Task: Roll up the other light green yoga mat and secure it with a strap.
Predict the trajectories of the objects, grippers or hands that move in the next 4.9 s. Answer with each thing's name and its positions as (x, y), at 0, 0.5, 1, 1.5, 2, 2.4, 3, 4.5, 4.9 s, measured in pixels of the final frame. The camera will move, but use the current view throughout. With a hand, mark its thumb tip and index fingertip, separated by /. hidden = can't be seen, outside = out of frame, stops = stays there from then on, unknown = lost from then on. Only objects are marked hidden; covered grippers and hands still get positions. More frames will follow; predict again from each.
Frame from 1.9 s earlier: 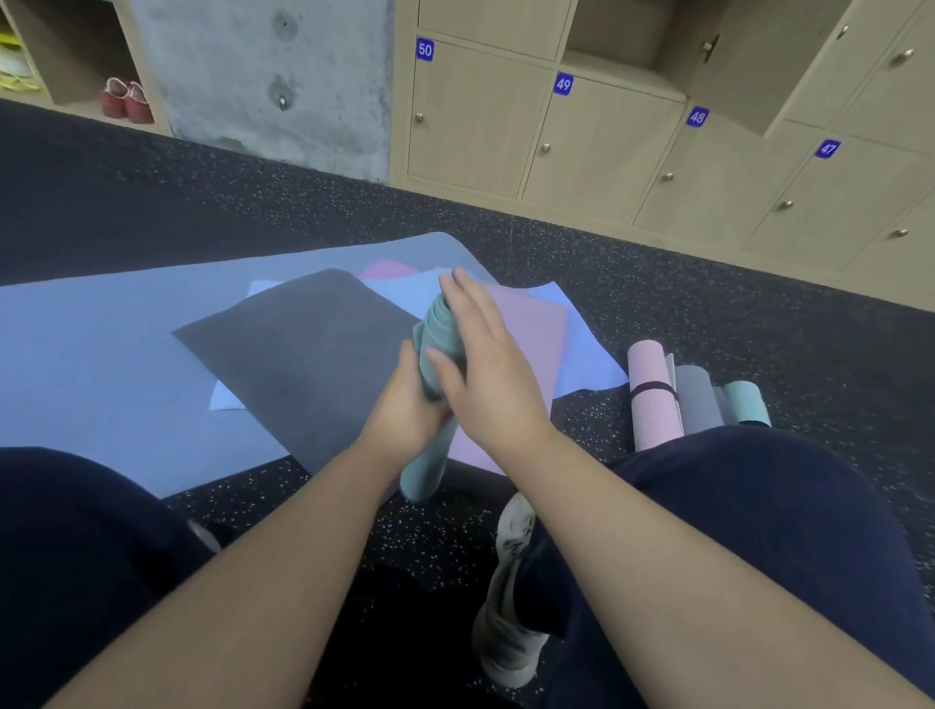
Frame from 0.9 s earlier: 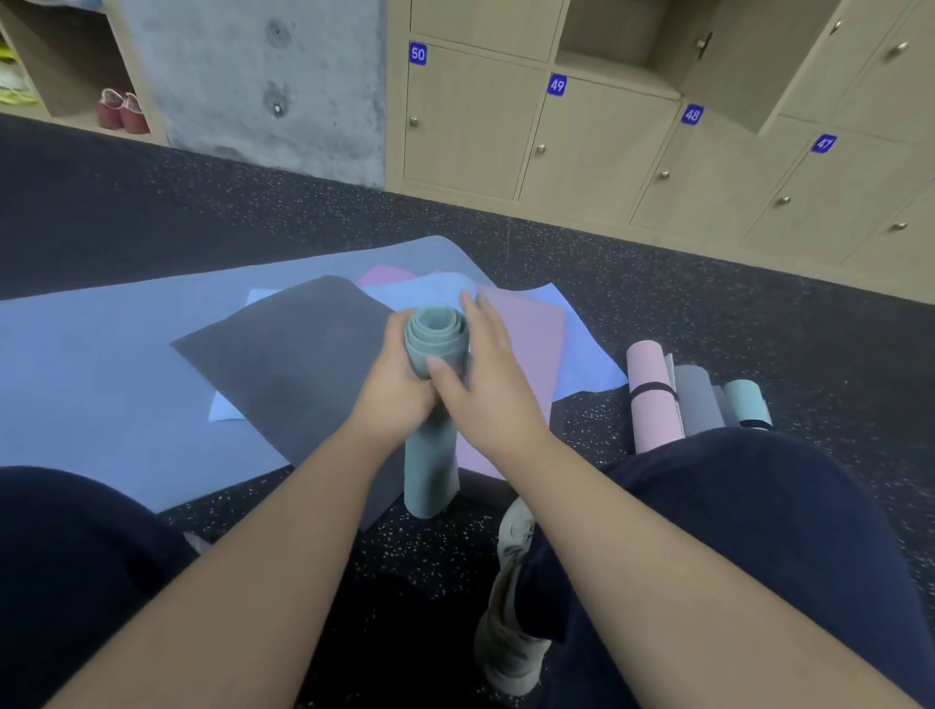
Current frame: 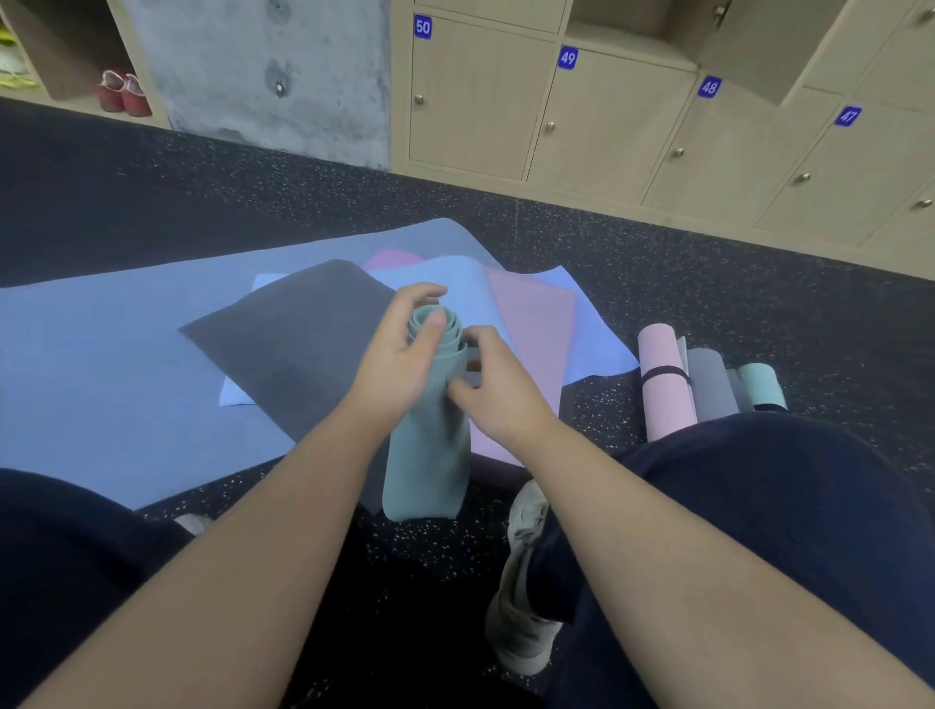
light green yoga mat: (431, 420) (434, 430) (433, 425) (427, 429) (443, 436) (450, 415) (534, 444) (479, 274) (483, 275)
black elastic strap: hidden hidden hidden hidden hidden hidden hidden (281, 258) (342, 230)
left hand: (439, 314)/(450, 295) (430, 317)/(453, 307) (440, 331)/(443, 314) (405, 325)/(395, 340) (453, 407)/(421, 393) (431, 386)/(436, 302) (374, 481)/(350, 426) (252, 236)/(307, 231) (345, 243)/(308, 123)
right hand: (447, 381)/(451, 341) (445, 372)/(461, 371) (448, 374)/(464, 373) (432, 395)/(449, 395) (467, 369)/(512, 335) (412, 413)/(430, 341) (452, 450)/(429, 397) (377, 297)/(358, 232) (396, 284)/(381, 207)

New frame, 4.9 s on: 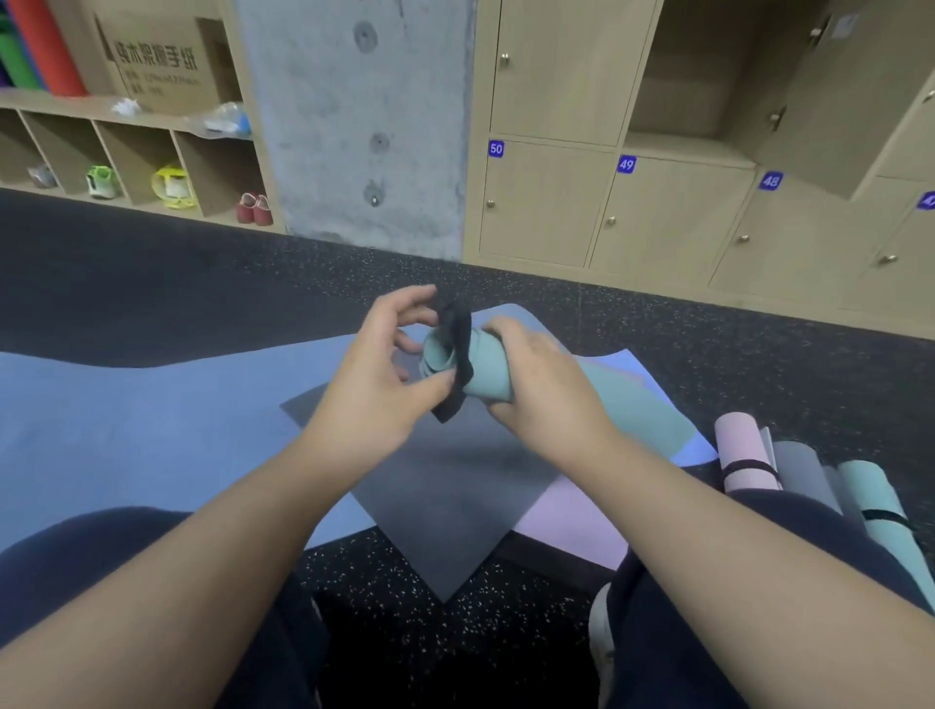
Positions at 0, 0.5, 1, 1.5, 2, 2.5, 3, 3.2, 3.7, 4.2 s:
light green yoga mat: (567, 387) (575, 386) (554, 403) (565, 405) (569, 415) (552, 405) (560, 420) (563, 417) (564, 404) (544, 429)
black elastic strap: (459, 361) (492, 385) (436, 380) (420, 372) (440, 407) (454, 370) (431, 417) (430, 414) (433, 465) (421, 422)
left hand: (458, 368)/(442, 288) (497, 387)/(472, 317) (458, 383)/(430, 353) (450, 378)/(426, 346) (441, 420)/(436, 361) (437, 378)/(385, 297) (429, 429)/(427, 356) (416, 448)/(408, 386) (435, 469)/(458, 392) (447, 448)/(432, 349)
right hand: (490, 393)/(480, 330) (502, 410)/(500, 357) (522, 422)/(519, 377) (525, 417)/(517, 370) (522, 423)/(503, 382) (509, 416)/(510, 368) (519, 427)/(498, 385) (525, 435)/(504, 392) (518, 452)/(489, 396) (544, 490)/(520, 409)

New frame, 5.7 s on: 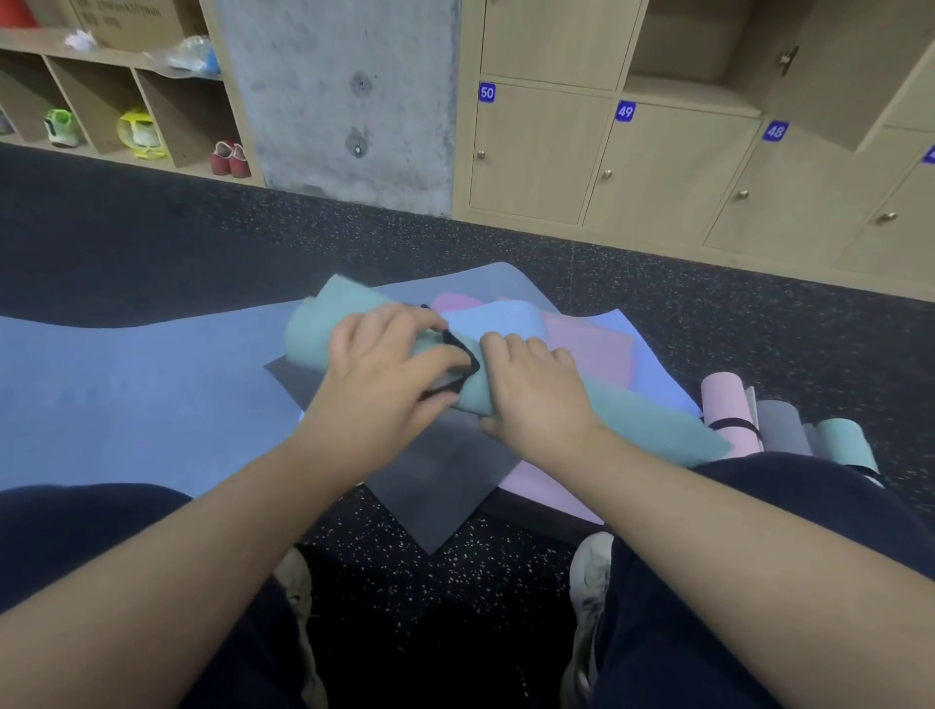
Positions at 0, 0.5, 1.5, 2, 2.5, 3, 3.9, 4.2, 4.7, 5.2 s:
light green yoga mat: (497, 374) (465, 392) (446, 373) (434, 408) (469, 367) (627, 302) (926, 443) outside outside (929, 518)
black elastic strap: (459, 360) (418, 382) (403, 355) (416, 402) (464, 363) (605, 293) (926, 462) outside outside (929, 513)
left hand: (455, 394)/(460, 354) (395, 400)/(416, 331) (414, 390)/(418, 330) (425, 449)/(415, 364) (426, 406)/(437, 352) (537, 332)/(569, 281) (841, 474)/(847, 414) (850, 508)/(839, 458) (888, 503)/(894, 487) (854, 514)/(863, 499)
right hand: (480, 408)/(490, 352) (477, 438)/(477, 341) (494, 422)/(504, 376) (517, 461)/(499, 401) (525, 408)/(524, 333) (710, 381)/(750, 313) outside outside outside outside

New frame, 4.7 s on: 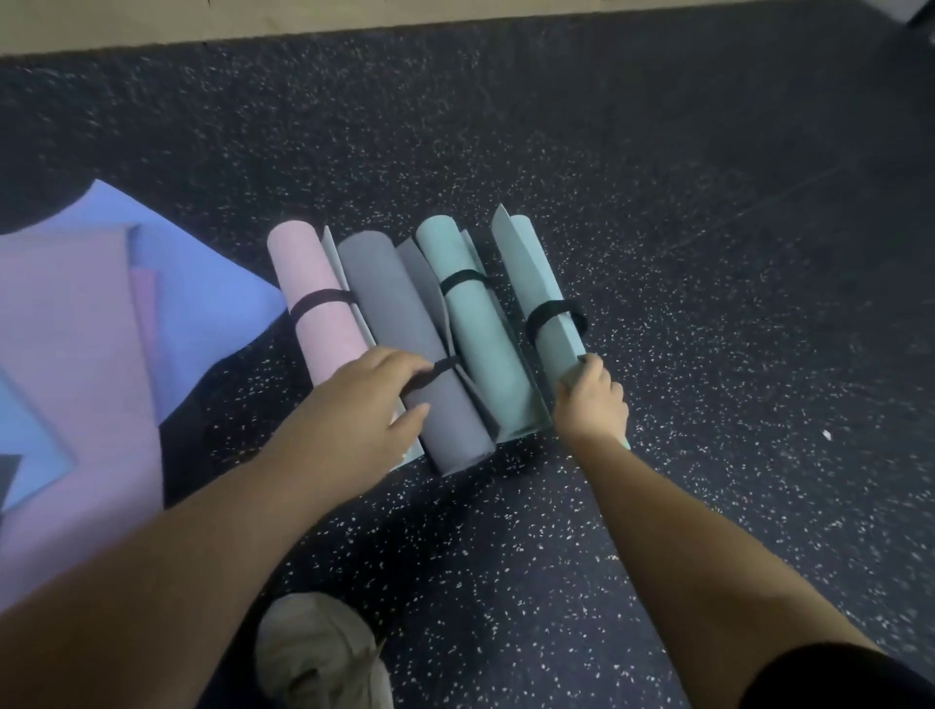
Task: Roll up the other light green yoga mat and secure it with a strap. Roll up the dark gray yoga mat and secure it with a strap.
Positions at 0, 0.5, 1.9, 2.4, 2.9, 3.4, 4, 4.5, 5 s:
light green yoga mat: (549, 314) (520, 301) (503, 338) stops
black elastic strap: (551, 311) (521, 292) stops
dark gray yoga mat: (7, 475) (7, 475) (7, 475) (7, 475) (7, 475) (7, 475) (7, 475) outside outside
left hand: (427, 397)/(434, 355) (408, 423)/(421, 381) (198, 436)/(176, 325) unknown
right hand: (564, 382)/(588, 360) (541, 349)/(555, 328) (419, 378)/(455, 321) unknown

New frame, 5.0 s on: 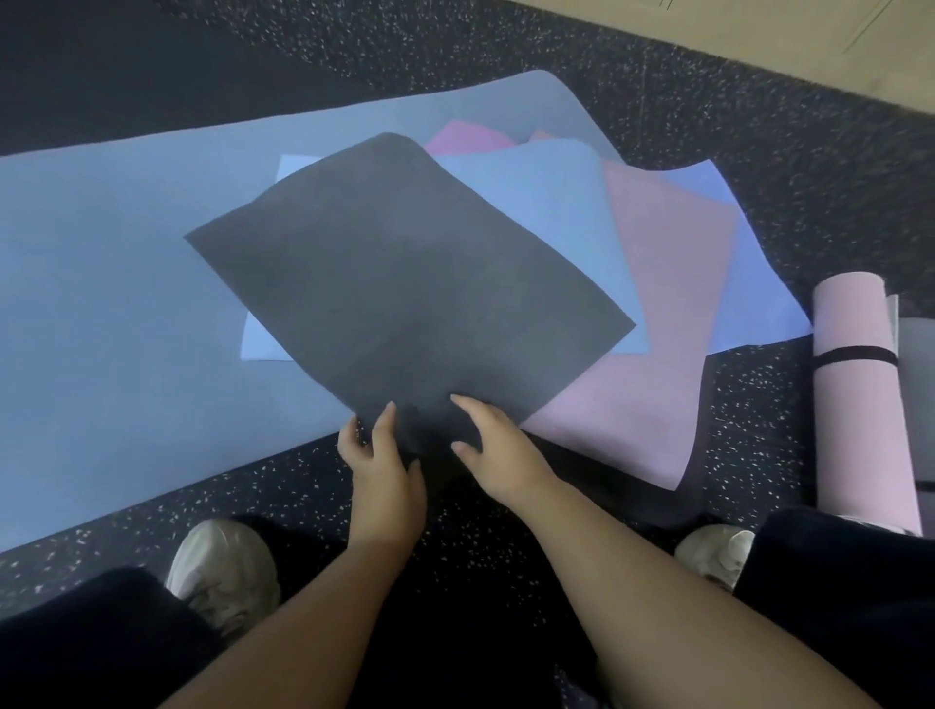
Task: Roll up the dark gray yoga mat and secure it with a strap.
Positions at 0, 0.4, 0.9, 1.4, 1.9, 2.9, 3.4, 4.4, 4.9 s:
dark gray yoga mat: (409, 292) (410, 245) hidden hidden hidden (466, 347) (464, 336) (458, 310) (459, 309)
left hand: (410, 466)/(389, 403) (377, 361)/(384, 266) (399, 244)/(448, 129) (495, 298)/(467, 198) (460, 339)/(473, 328) (443, 418)/(443, 403) (402, 438)/(393, 446) (404, 474)/(398, 473) (433, 481)/(409, 453)
right hand: (456, 439)/(455, 390) (455, 358)/(445, 293) (468, 275)/(491, 124) (576, 292)/(616, 217) (647, 271)/(683, 249) (573, 405)/(563, 392) (515, 469)/(516, 423) (477, 504)/(488, 457) (479, 476)/(500, 454)

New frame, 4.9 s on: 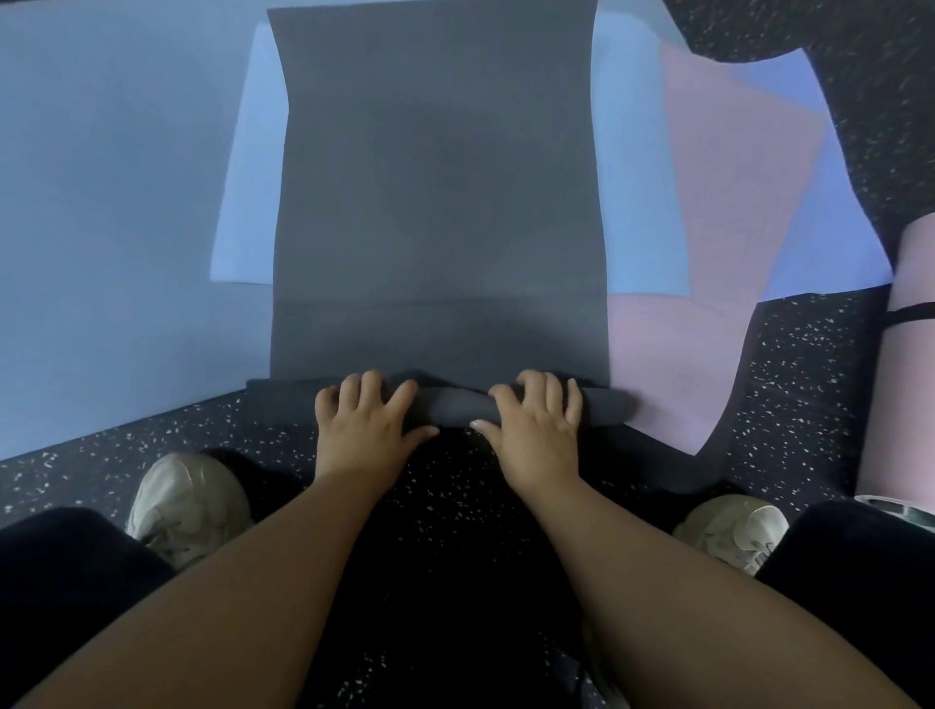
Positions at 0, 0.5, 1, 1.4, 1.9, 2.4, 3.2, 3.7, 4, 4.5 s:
left hand: (423, 426)/(397, 394) (408, 423)/(391, 396) (408, 398)/(378, 402) (423, 390)/(386, 379) (413, 418)/(403, 403) (428, 425)/(410, 388) (428, 385)/(418, 338) (440, 359)/(421, 305) (426, 367)/(412, 322) (425, 363)/(409, 340)
right hand: (475, 423)/(500, 401) (497, 411)/(501, 389) (489, 403)/(516, 402) (495, 399)/(534, 389) (502, 412)/(534, 399) (467, 404)/(501, 388) (467, 341)/(499, 333) (474, 391)/(494, 339) (479, 371)/(497, 331) (476, 358)/(494, 350)

